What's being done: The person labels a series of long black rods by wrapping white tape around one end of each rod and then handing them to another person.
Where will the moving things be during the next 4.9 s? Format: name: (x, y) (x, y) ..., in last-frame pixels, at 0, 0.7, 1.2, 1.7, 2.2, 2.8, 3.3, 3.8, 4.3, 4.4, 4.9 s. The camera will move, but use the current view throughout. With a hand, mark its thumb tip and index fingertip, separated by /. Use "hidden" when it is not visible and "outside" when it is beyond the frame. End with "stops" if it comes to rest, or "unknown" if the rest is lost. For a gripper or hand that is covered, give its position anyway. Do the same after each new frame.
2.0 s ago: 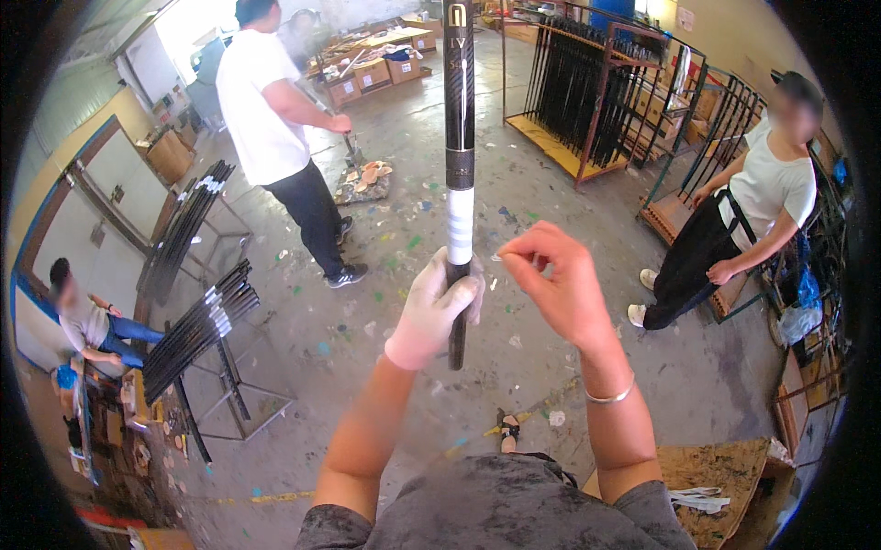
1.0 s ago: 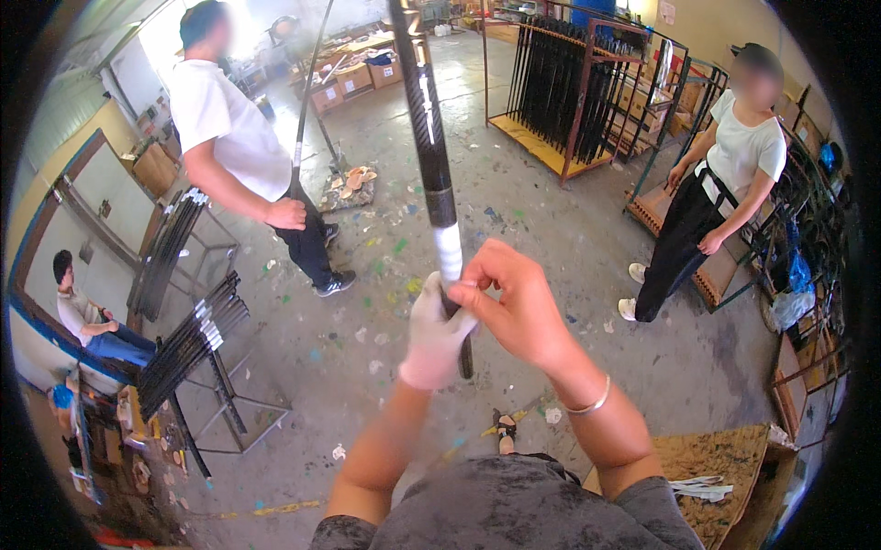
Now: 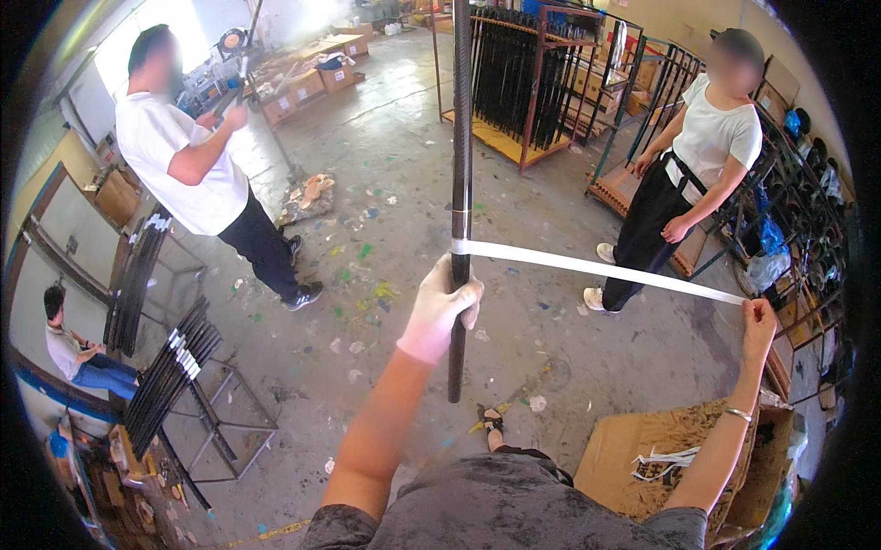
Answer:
long black rod: (461, 192) (476, 202) (530, 312) (634, 251) (632, 157) hidden hidden hidden hidden hidden hidden
white tape strip: (599, 268) (654, 327) (674, 433) (701, 452) (701, 449) hidden hidden hidden hidden hidden hidden
left hand: (472, 279)/(475, 273) (481, 265)/(483, 268) (534, 294)/(535, 304) (628, 221)/(632, 229) (611, 176)/(619, 195) (376, 477)/(376, 483) (385, 478)/(385, 482) (389, 481)/(384, 481) (393, 458)/(393, 462) (396, 461)/(396, 464) (396, 488)/(396, 493)
right hand: (747, 299)/(748, 311) (751, 340)/(754, 347) (726, 446)/(733, 450) (739, 468)/(743, 472) (742, 462)/(754, 458) (577, 470)/(577, 473) (572, 409)/(575, 409) (569, 470)/(572, 473) (561, 416)/(564, 418) (562, 413)/(564, 414) (563, 418)/(566, 421)

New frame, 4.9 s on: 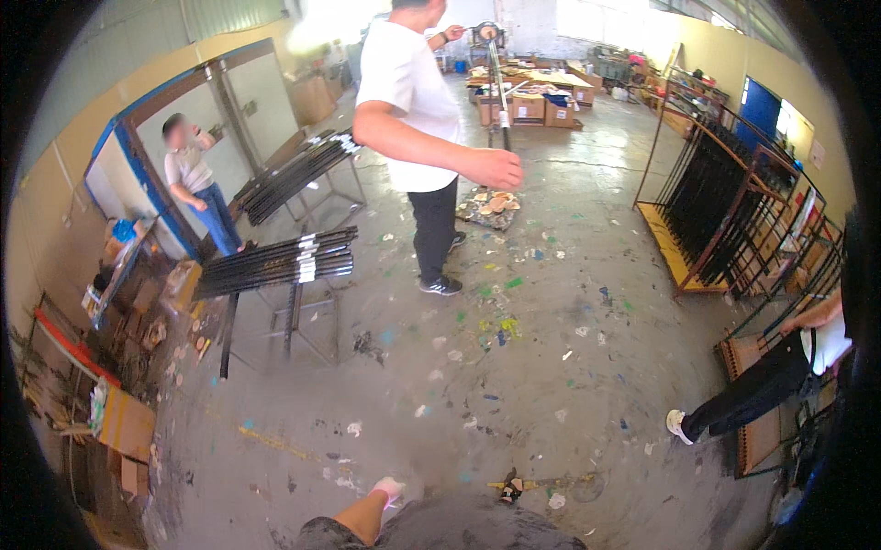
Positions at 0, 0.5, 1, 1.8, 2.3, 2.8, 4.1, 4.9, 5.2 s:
left hand: (408, 484)/(402, 487) (430, 467)/(427, 467) (420, 477)/(415, 480) (422, 474)/(419, 478) (424, 470)/(419, 471) (426, 475)/(419, 474) stops
right hand: (574, 524)/(573, 529) (571, 531)/(567, 535) (563, 543)/(560, 547) stops

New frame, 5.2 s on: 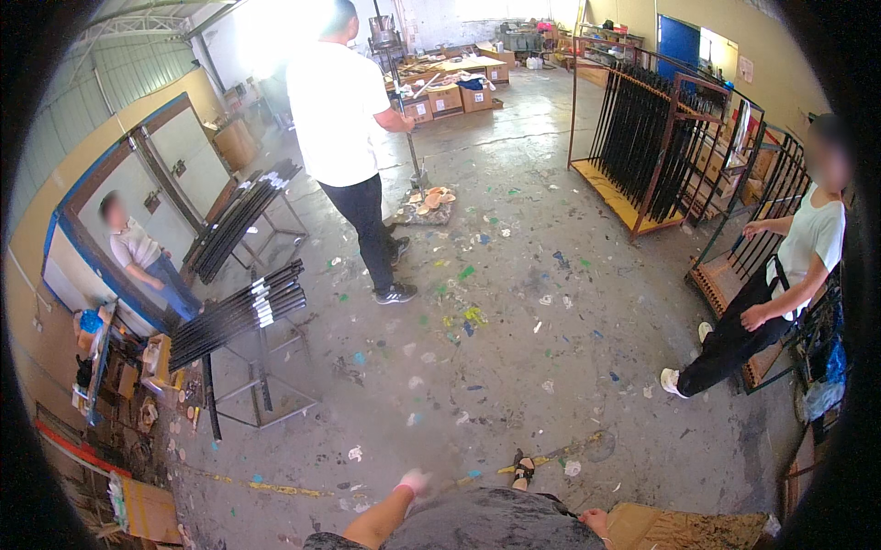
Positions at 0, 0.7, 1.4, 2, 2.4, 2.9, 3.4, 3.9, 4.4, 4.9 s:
long black rod: (398, 94) (398, 94) (398, 94) (398, 94) (480, 135) (529, 115) (600, 191) (641, 254) (612, 276) (532, 290)
white tape strip: hidden hidden hidden (354, 105) (441, 163) (477, 163) (551, 229) (572, 278) (552, 309) (516, 339)
left hand: (432, 478)/(426, 478) (431, 475)/(425, 475) (431, 472)/(424, 475) (475, 396)/(464, 375) (434, 243)/(406, 204) (477, 204)/(465, 206) (550, 298)/(551, 282) (562, 331)/(574, 323) (562, 357)/(571, 339) (519, 379)/(529, 363)
right hand: (583, 512)/(581, 515) (582, 512)/(580, 514) (584, 512)/(583, 512) (588, 510)/(586, 512) (587, 515)/(586, 518) (589, 524)/(587, 528) (608, 377)/(613, 367) (588, 328)/(589, 321) (601, 354)/(605, 346) (648, 316)/(650, 309)

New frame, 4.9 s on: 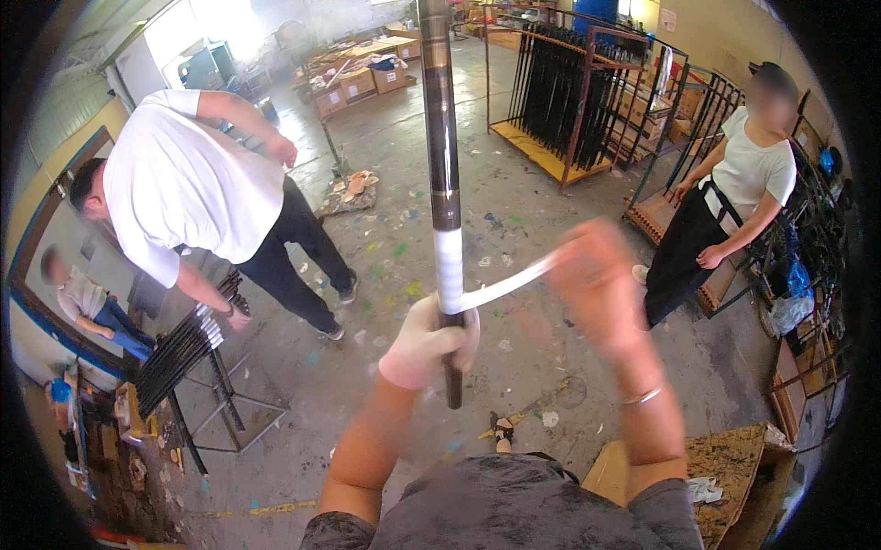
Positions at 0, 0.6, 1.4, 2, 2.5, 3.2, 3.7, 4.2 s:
long black rod: (445, 199) (489, 173) (504, 172) (501, 175) (514, 183) (479, 229) (572, 284) (642, 244)
white tape strip: (468, 294) (623, 252) (646, 265) (649, 275) (662, 291) (711, 426) (731, 468) (740, 468)
left hand: (476, 331)/(484, 313) (503, 272)/(515, 271) (503, 256)/(506, 257) (512, 255)/(510, 261) (527, 256)/(528, 263) (513, 281)/(512, 291) (602, 266)/(601, 273) (656, 216)/(662, 217)
right hand: (600, 251)/(601, 244) (768, 320)/(765, 327) (795, 346)/(791, 352) (798, 360)/(794, 368) (800, 387)/(798, 392) (764, 460)/(766, 465) (735, 500)/(737, 504) (739, 503)/(743, 503)

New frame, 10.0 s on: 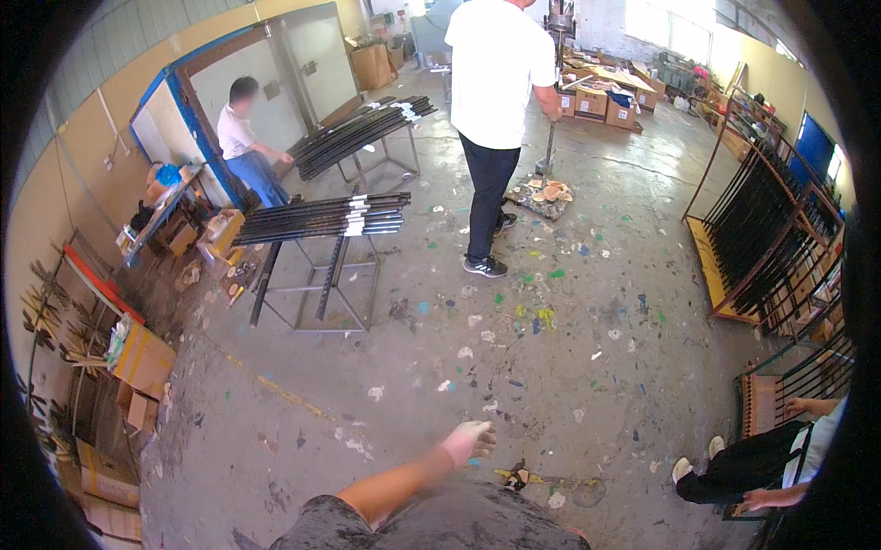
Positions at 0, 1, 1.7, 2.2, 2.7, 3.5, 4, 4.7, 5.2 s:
long black rod: (555, 82) (555, 82) (555, 82) (665, 133) (690, 138) (792, 283) (792, 308) (789, 316) (801, 340)
white tape strip: hidden hidden (534, 94) (597, 143) (616, 159) (674, 295) (663, 327) (717, 434) (727, 452)
left hand: (489, 424)/(494, 431) (490, 424)/(498, 432) (505, 418)/(509, 422) (565, 248)/(556, 202) (621, 191)/(600, 186) (663, 349)/(669, 338) (657, 379)/(672, 364) (636, 407)/(641, 395) (683, 388)/(686, 379)

